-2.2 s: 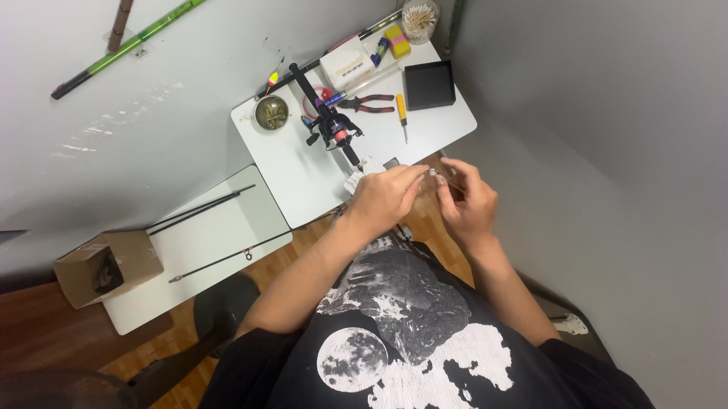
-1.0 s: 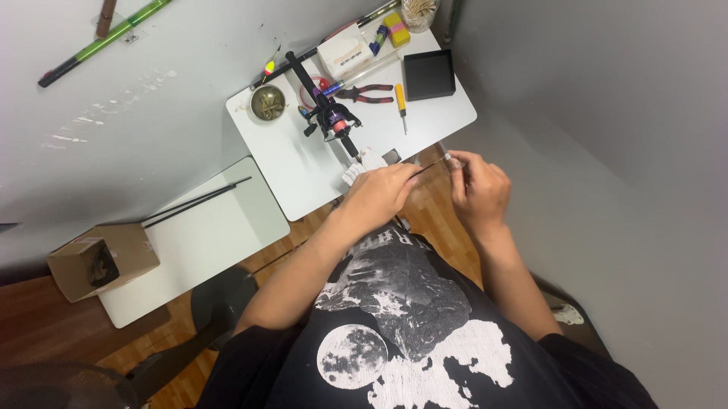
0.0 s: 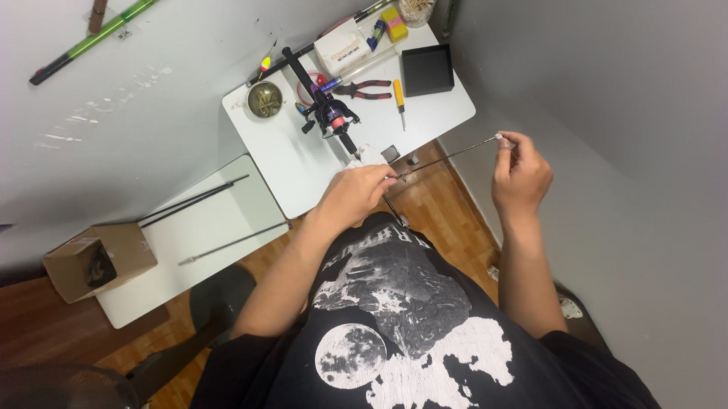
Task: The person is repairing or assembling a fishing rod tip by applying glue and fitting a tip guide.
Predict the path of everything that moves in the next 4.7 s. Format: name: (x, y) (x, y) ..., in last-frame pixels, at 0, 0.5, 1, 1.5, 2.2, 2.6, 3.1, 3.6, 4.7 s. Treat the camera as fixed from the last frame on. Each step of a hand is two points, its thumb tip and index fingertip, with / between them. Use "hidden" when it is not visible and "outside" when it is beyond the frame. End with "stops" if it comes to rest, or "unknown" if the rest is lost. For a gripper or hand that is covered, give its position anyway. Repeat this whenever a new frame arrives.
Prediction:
cotton swab: (504, 144) (503, 150) (498, 151) (495, 150) (493, 146) (486, 149) (505, 145) (499, 146) (499, 146)
right hand: (503, 137)/(503, 135) (500, 145)/(512, 125) (496, 149)/(507, 127) (493, 146)/(501, 131) (489, 143)/(496, 141) (482, 148)/(486, 146) (503, 141)/(504, 141) (496, 142)/(498, 142) (497, 143)/(499, 142)

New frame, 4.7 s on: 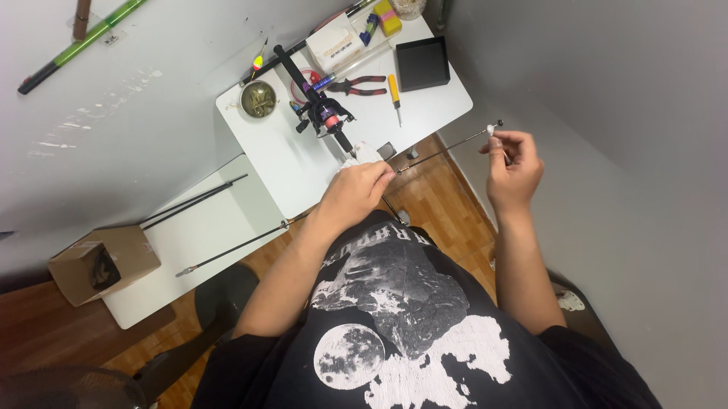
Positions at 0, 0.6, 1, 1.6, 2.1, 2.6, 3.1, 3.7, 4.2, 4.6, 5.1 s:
thin black fishing rod tip section: (340, 200) (338, 200) (335, 200) (349, 194) (362, 188) (366, 189) (363, 190) (361, 187) (365, 184) (369, 181) (374, 183)
cotton swab: (496, 140) (493, 140) (502, 136) (427, 171) stops
left hand: (391, 174)/(389, 176) (391, 174)/(388, 175) (393, 174)/(388, 175) (398, 169)/(392, 167) (400, 167)/(398, 166) (405, 169)/(402, 168) (408, 171)/(406, 167) (407, 170)/(400, 168) (404, 166)/(400, 165) (405, 166)/(403, 164) (408, 169)/(408, 165)
right hand: (494, 137)/(496, 136) (488, 139)/(491, 136) (500, 132)/(504, 133) (427, 171)/(427, 162) stops

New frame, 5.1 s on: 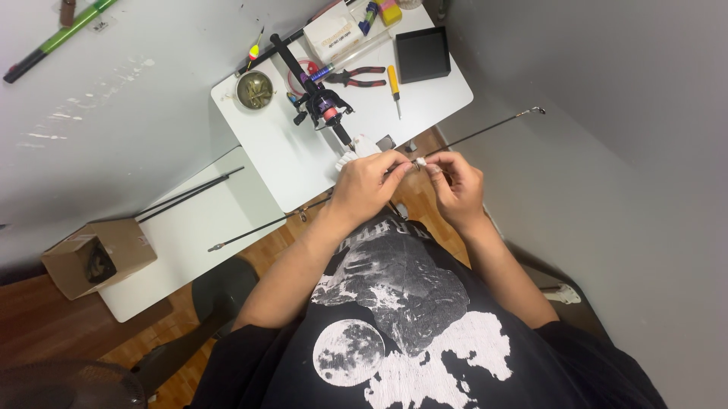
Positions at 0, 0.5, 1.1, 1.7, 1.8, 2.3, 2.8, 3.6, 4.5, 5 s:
thin black fishing rod tip section: (374, 180) (372, 175) (372, 177) (372, 177) (372, 176) (376, 181) (377, 180) (376, 177) (373, 179) (345, 182)

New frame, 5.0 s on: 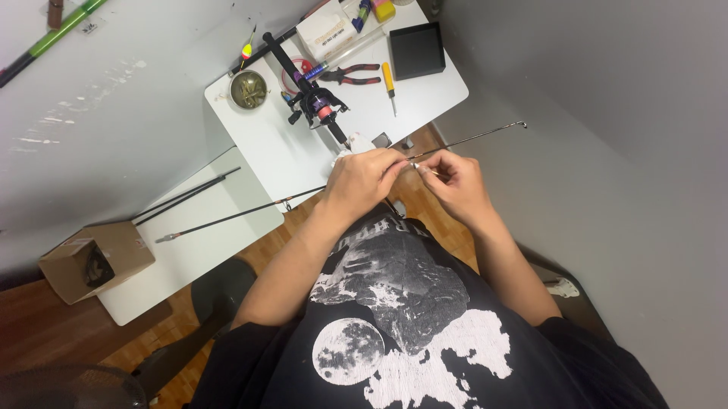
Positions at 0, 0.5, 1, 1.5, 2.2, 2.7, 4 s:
thin black fishing rod tip section: (344, 182) (342, 184) (343, 184) (370, 174) (373, 181) (379, 178) (380, 184)
cotton swab: (427, 170) (425, 172) (428, 172) (424, 161) (418, 161) (422, 156) (416, 160)
left hand: (403, 165)/(402, 159) (403, 167)/(401, 162) (404, 165)/(401, 161) (399, 151)/(404, 144) (405, 158)/(407, 146) (404, 159)/(409, 148) (406, 164)/(409, 152)
right hand: (422, 169)/(422, 171) (422, 171)/(424, 172) (426, 171)/(426, 170) (420, 163)/(422, 162) (416, 158)/(423, 158) (421, 155)/(427, 156) (424, 159)/(419, 167)

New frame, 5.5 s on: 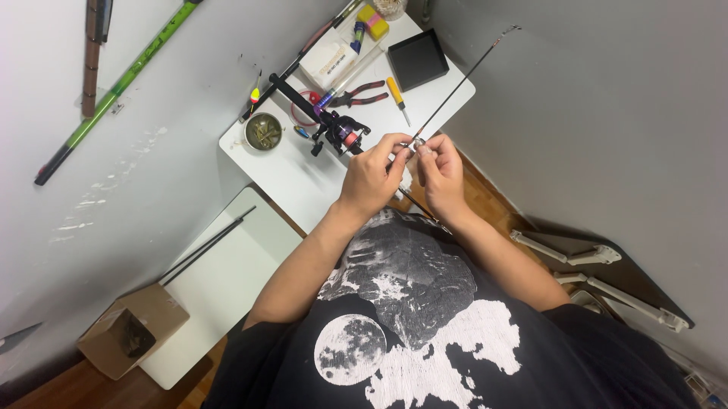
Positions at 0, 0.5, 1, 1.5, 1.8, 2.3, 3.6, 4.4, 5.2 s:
thin black fishing rod tip section: (384, 175) (384, 174) (383, 169) (380, 164) (378, 164) (376, 172) (381, 168) (378, 168) (372, 185)
cotton swab: (420, 149) (421, 145) (419, 147) (420, 147) (422, 148) (431, 147) (425, 154) (436, 152) (499, 117)
left hand: (406, 151)/(408, 137) (403, 150)/(404, 136) (401, 150)/(404, 137) (398, 149)/(402, 139) (400, 152)/(403, 141) (399, 156)/(405, 145) (403, 152)/(408, 146) (400, 154)/(403, 143) (401, 165)/(408, 157)
right hand: (424, 148)/(423, 152) (426, 148)/(425, 153) (424, 150)/(422, 155) (427, 147)/(427, 150) (428, 149)/(430, 154) (430, 146)/(433, 150) (422, 152)/(425, 156) (433, 151)/(434, 152) (495, 116)/(495, 121)

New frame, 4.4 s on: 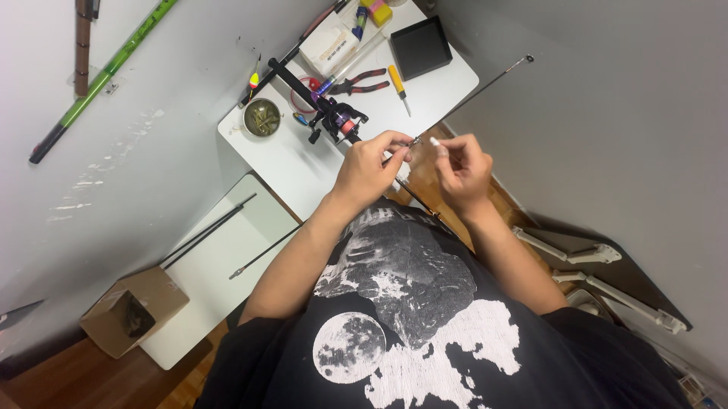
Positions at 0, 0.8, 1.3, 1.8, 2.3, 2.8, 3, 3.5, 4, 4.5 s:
thin black fishing rod tip section: (382, 164) (376, 180) (378, 178) (374, 182) (367, 182) (365, 182) (365, 182) (364, 182) (350, 188) (341, 189)
cotton swab: (441, 148) (507, 113) (528, 112) (527, 112) (535, 113) (529, 117) (531, 118) (520, 109) (499, 104) (482, 109)
left hand: (405, 150)/(408, 138) (406, 161)/(413, 153) (406, 162)/(414, 154) (405, 163)/(413, 157) (397, 164)/(405, 157) (395, 166)/(404, 158) (395, 165)/(404, 158) (396, 163)/(404, 158) (377, 166)/(384, 159) (367, 170)/(375, 161)
right hand: (438, 147)/(439, 148) (503, 111)/(503, 117) (525, 107)/(525, 115) (527, 104)/(526, 115) (536, 109)/(535, 117) (528, 113)/(529, 118) (527, 112)/(526, 118) (509, 103)/(508, 112) (481, 98)/(475, 102) (467, 105)/(461, 106)

